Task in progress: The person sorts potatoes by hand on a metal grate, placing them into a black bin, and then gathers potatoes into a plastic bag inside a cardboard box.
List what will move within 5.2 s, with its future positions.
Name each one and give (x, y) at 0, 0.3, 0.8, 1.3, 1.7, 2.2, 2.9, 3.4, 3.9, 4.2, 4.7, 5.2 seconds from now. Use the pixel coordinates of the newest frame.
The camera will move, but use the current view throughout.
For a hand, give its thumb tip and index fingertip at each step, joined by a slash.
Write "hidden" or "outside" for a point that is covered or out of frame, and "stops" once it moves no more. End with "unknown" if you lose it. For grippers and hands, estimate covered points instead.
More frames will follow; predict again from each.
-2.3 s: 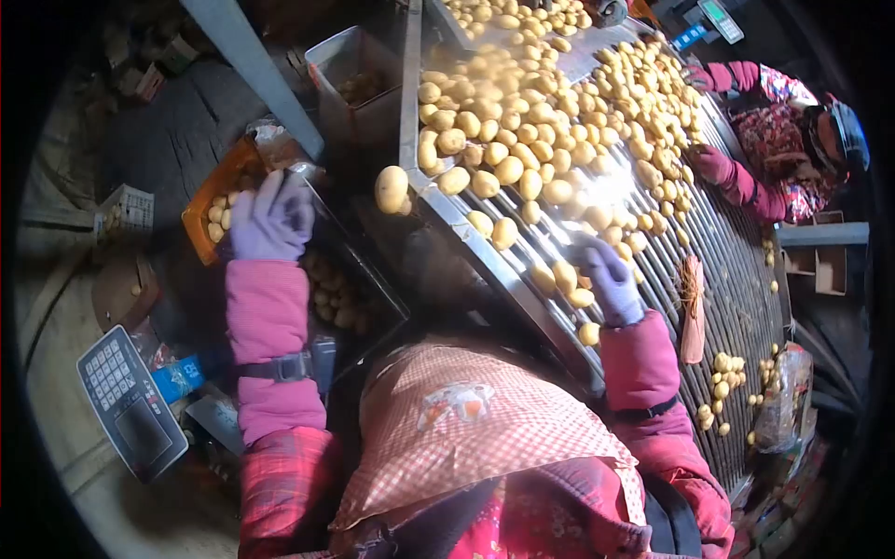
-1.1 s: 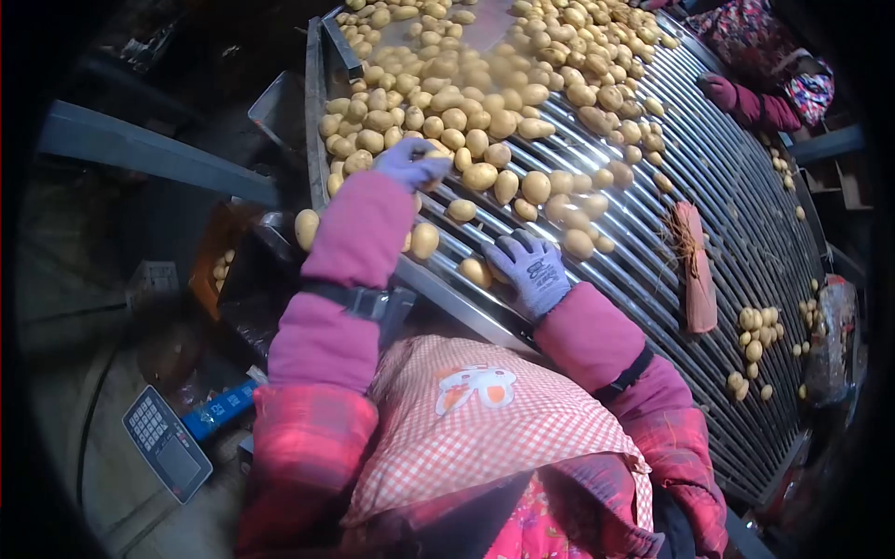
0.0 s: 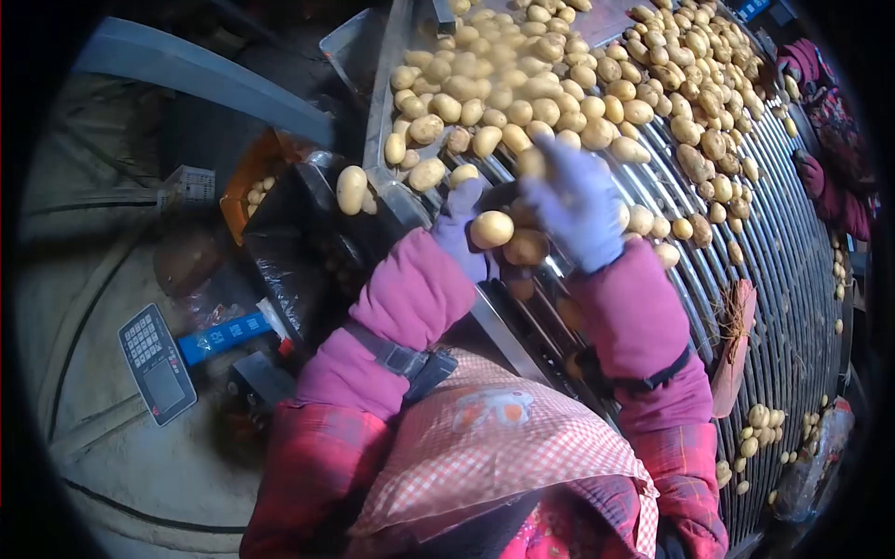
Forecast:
handful of yellow potatoes: (510, 231) (431, 261) hidden hidden hidden hidden hidden hidden hidden hidden hidden hidden
handful of yellow potatoes: hidden hidden (614, 230) (614, 230) (614, 230) (612, 237) (592, 240) (543, 233) (318, 272) hidden hidden hidden
round yellow potato: (578, 365) (578, 365) (578, 365) (578, 365) (578, 365) (578, 365) (578, 365) (580, 366) (582, 366) (543, 310) hidden hidden
oval yellow potato: hidden hidden hidden hidden hidden hidden hidden hidden (591, 301) (591, 301) (597, 300) (570, 221)
left hand: (464, 175)/(525, 182) (397, 238)/(436, 227) (323, 239)/(324, 215) (632, 246)/(650, 215) (647, 240)/(673, 214) (632, 242)/(644, 212) (614, 254)/(610, 232) (562, 216)/(587, 217) (301, 255)/(313, 243) (350, 238)/(340, 204) (584, 312)/(595, 278) (545, 200)/(568, 207)
right hand: (529, 184)/(542, 141) (497, 274)/(496, 207) (687, 309)/(693, 288) (693, 300)/(703, 276) (660, 314)/(677, 287) (635, 306)/(642, 280) (621, 295)/(644, 264) (581, 289)/(607, 246) (602, 389)/(599, 382) (659, 311)/(660, 282) (678, 279)/(701, 246) (708, 274)/(732, 262)

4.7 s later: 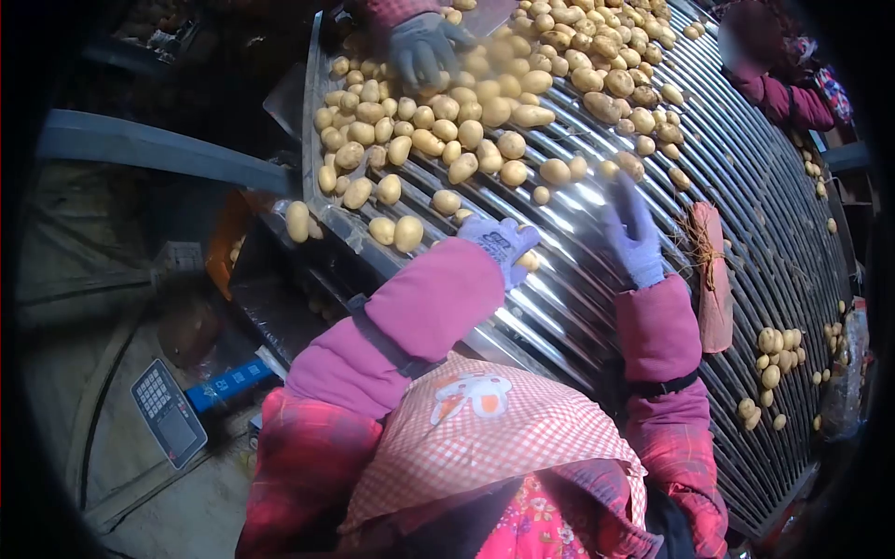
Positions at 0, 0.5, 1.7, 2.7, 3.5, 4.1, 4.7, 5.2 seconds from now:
pink bundle tied with twine: (710, 275) (710, 275) (710, 275) (712, 248) (373, 181) (491, 227) (427, 52) (706, 202)
oval yellow potato: (524, 257) (452, 185) hidden hidden hidden hidden hidden hidden
left hand: (521, 274)/(525, 240) (432, 177)/(463, 178) (534, 191)/(549, 167) (403, 234)/(398, 205) (365, 175)/(322, 143) (375, 181)/(358, 163) (375, 182)/(365, 169) (378, 184)/(369, 169)
right hand: (604, 212)/(620, 174) (655, 207)/(677, 188) (660, 199)/(676, 184) (708, 283)/(731, 258) (387, 183)/(393, 169) (512, 230)/(495, 202) (449, 68)/(435, 45) (708, 193)/(721, 188)

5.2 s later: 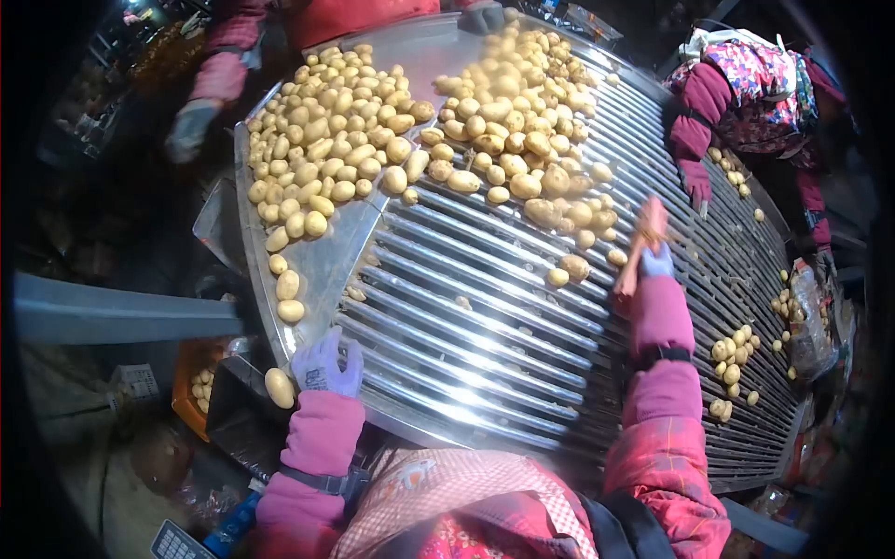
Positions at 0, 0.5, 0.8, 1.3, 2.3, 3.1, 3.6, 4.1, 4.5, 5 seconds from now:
pink bundle tied with twine: (640, 254) (521, 197) (429, 196) (537, 282) (582, 245) hidden hidden hidden (582, 245) (583, 245)
long brownish potato: hidden hidden hidden (374, 268) (386, 254) (242, 462) hidden hidden hidden hidden
blemished yellow potato: hidden hidden hidden hidden hidden (250, 439) (271, 469) (201, 275) hidden hidden
oval yellow potato: hidden hidden hidden hidden hidden hidden hidden hidden (418, 157) (374, 191)
left hand: (354, 345)/(339, 330) (356, 344)/(335, 327) (355, 345)/(329, 326) (354, 343)/(333, 327) (402, 261)/(383, 243) (221, 475)/(241, 447) (258, 476)/(267, 463) (191, 291)/(187, 288) (424, 170)/(407, 151) (357, 196)/(368, 164)
right hand: (641, 245)/(651, 235) (521, 200)/(528, 173) (456, 216)/(445, 179) (535, 280)/(543, 253) (589, 249)/(605, 235) unknown

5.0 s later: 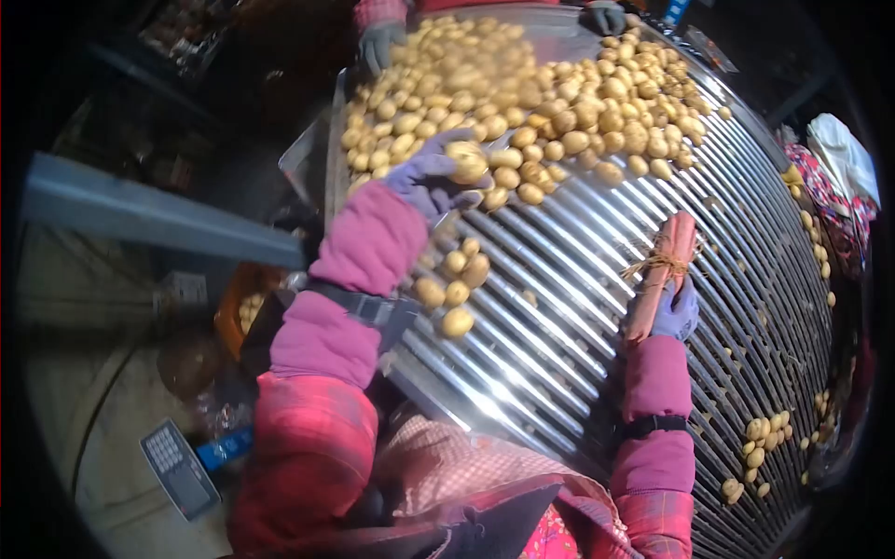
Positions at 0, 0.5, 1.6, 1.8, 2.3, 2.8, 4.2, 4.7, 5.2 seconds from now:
pink bundle tied with twine: (661, 275) (665, 274) (759, 505) (748, 515) (777, 406) (763, 460) (501, 340) stops
clear plastic bag of potatoes: (843, 436) (843, 436) (843, 436) (843, 436) (843, 436) (843, 436) (843, 436) (843, 436) (837, 336)
oval yellow potato: (466, 162) (293, 377) hidden hidden hidden hidden hidden hidden hidden
left hand: (447, 163)/(466, 134) (283, 365)/(279, 359) (513, 409)/(513, 388) (527, 418)/(525, 398) (555, 436)/(550, 413) (574, 457)/(576, 435) (482, 390)/(475, 357) (587, 465)/(600, 443) (579, 453)/(581, 431)
right hand: (669, 280)/(687, 272) (668, 278)/(684, 272) (764, 507)/(764, 507) (751, 518)/(746, 522) (774, 425)/(781, 421) (763, 467)/(769, 459) (627, 404)/(640, 373) (780, 452)/(785, 445) unknown

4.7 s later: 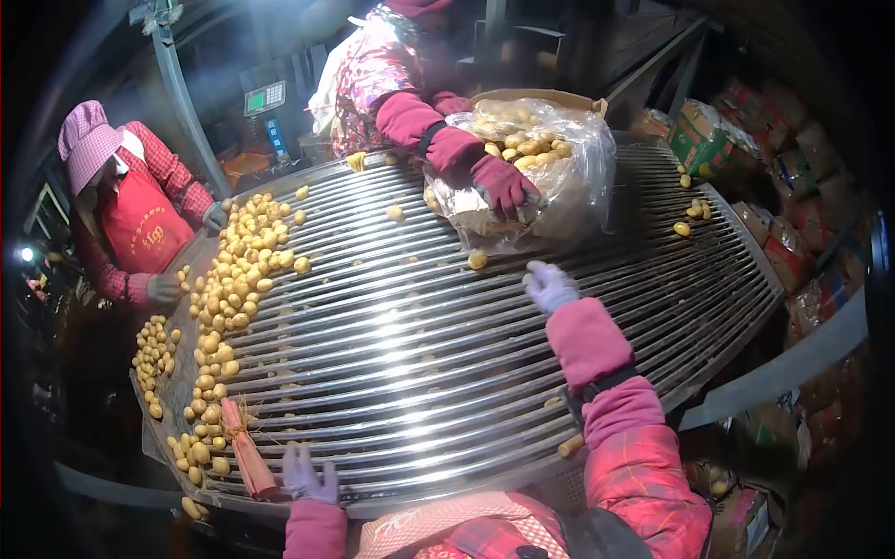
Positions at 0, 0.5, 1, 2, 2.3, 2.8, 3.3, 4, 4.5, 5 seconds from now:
cardboard box with banana print: (538, 161) (515, 159) (513, 161) (478, 181) (486, 172) (471, 197) (469, 215) (465, 209) stops
clear plastic bag of potatoes: (524, 170) (479, 171) (479, 169) (470, 182) (474, 174) (467, 198) (467, 212) (462, 208) (460, 211) (457, 202)
left hand: (328, 467)/(302, 447) (332, 467)/(311, 453) (336, 467)/(315, 455) (316, 390)/(302, 372) (491, 185)/(469, 149) (492, 244)/(482, 220) (488, 236)/(469, 231) (484, 246)/(458, 243) (485, 240)/(462, 242) (476, 251)/(454, 256)
right hand: (525, 279)/(530, 268) (525, 174)/(544, 137) (446, 198)/(447, 161) (486, 189)/(497, 179) (496, 192)/(501, 184) (511, 235)/(520, 224) (546, 142)/(546, 120) (553, 142)/(551, 139) (548, 174)/(553, 167) (575, 188)/(563, 183)

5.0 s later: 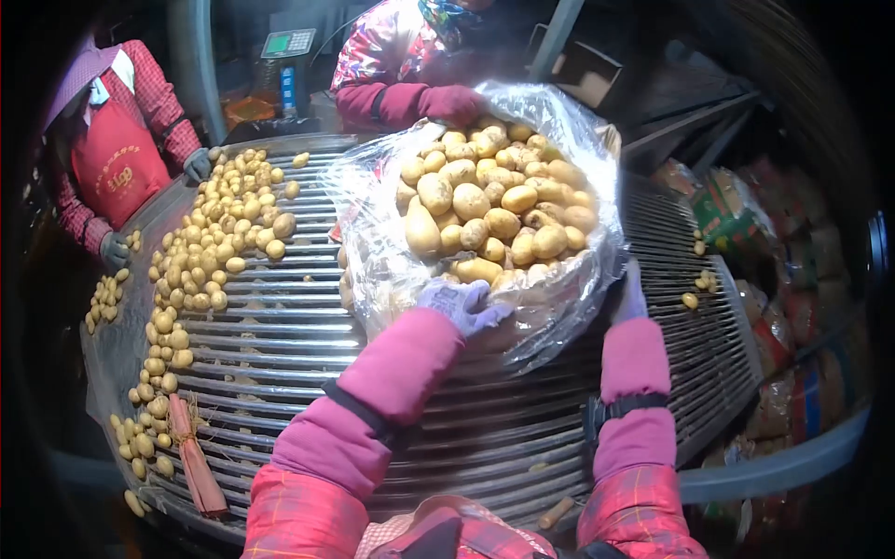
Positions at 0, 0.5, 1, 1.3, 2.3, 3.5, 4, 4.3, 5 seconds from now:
cardboard box with banana print: (482, 235) (430, 244) (298, 206) (313, 228) (258, 246) (623, 342) (622, 343) (621, 314) (599, 325)
clear plastic bag of potatoes: (478, 224) (411, 223) (265, 272) (247, 309) (202, 344) (433, 378) (445, 344) (475, 334) (440, 399)
left hand: (506, 312)/(475, 306) (403, 332)/(386, 330) (246, 316)/(258, 297) (218, 301)/(229, 278) (196, 285)/(210, 261) (538, 400)/(527, 355) (523, 419)/(510, 391) (529, 382)/(522, 369) (437, 446)/(434, 449)
right hand: (624, 256)/(611, 244) (554, 271)/(542, 261) (407, 331)/(406, 282) (382, 397)/(421, 340) (167, 289)/(167, 206) (764, 300)/(765, 256) (551, 352)/(569, 293) (596, 303)/(600, 272) (593, 336)/(600, 304)

